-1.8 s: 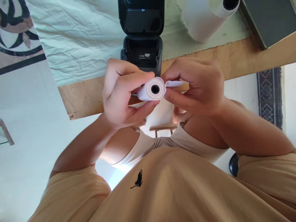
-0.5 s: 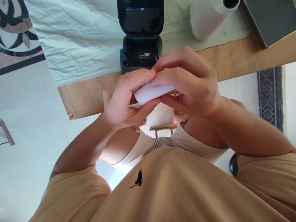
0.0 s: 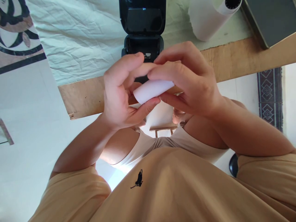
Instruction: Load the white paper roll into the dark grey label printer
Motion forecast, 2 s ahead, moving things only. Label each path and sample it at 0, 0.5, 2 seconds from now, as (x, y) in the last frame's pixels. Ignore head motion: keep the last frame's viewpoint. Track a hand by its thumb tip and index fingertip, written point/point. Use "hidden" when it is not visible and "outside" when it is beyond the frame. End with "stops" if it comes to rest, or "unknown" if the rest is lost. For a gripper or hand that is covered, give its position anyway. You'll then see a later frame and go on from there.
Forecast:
white paper roll with narrow core: (154, 90) (154, 90) (161, 81)
left hand: (158, 101)/(149, 53) (143, 94)/(141, 74) (147, 101)/(143, 61)
right hand: (162, 95)/(149, 75) (159, 102)/(155, 82) (165, 93)/(161, 69)

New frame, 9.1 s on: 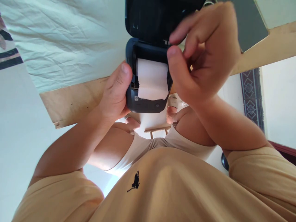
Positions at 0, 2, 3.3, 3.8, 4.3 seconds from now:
dark grey label printer: (149, 62) hidden (119, 60) stops
white paper roll with narrow core: (152, 73) hidden (192, 19) stops
thin white paper roll with wide black core: hidden hidden hidden (166, 36) (159, 48)

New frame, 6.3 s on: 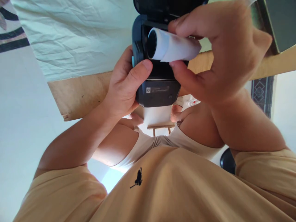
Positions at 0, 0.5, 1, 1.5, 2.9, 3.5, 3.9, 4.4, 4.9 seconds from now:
dark grey label printer: (158, 59) (159, 52) (163, 53) (166, 61) (162, 65) (161, 58) (160, 61) stops
thin white paper roll with wide black core: (172, 47) (166, 66) (165, 65) (167, 85) (163, 87) (162, 85) (161, 87) (161, 87) (156, 87)
left hand: (148, 60)/(153, 54) (146, 61)/(155, 50) (162, 84)/(152, 25) (161, 91)/(148, 25) (147, 63)/(153, 30) (127, 38)/(166, 35) (127, 45)/(167, 41) (130, 47)/(154, 58) (130, 41)/(168, 48)
right hand: (184, 61)/(179, 35) (177, 77)/(170, 66) (189, 79)/(183, 64) (185, 73)/(196, 34) (176, 70)/(170, 30) (179, 69)/(173, 24) (179, 69)/(171, 29) (180, 73)/(173, 30) (168, 90)/(173, 27)

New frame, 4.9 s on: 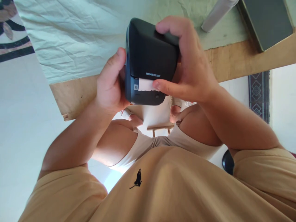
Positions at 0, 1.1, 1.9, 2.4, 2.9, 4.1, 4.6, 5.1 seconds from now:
dark grey label printer: (151, 62) (152, 55) (150, 58) stops
white paper roll with narrow core: (219, 13) (219, 13) (219, 13) (219, 13) (219, 13) (219, 13) (219, 13) (225, 13)
thin white paper roll with wide black core: (147, 84) (154, 60) (152, 66) (159, 63) hidden (184, 42) stops
left hand: (121, 45)/(155, 49) (126, 46)/(152, 51) (125, 52)/(140, 56) unknown
right hand: (157, 87)/(158, 31) (192, 33)/outside (159, 70)/(161, 54) (165, 71)/(156, 49) unknown

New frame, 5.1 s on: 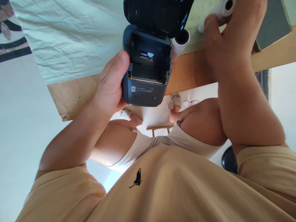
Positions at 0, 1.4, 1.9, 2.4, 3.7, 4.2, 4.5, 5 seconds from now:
dark grey label printer: (148, 58) (148, 58) (145, 64) (143, 62) (149, 66) (147, 67) stops
white paper roll with narrow core: (219, 14) hidden (158, 49) (143, 66) (150, 91) (148, 91) stops
left hand: (113, 42)/(150, 54) (116, 43)/(147, 59) (121, 48)/(148, 51) (125, 51)/(137, 67) (142, 87)/(141, 49) (140, 77)/(143, 50) (139, 72)/(144, 56) (139, 71)/(144, 57)

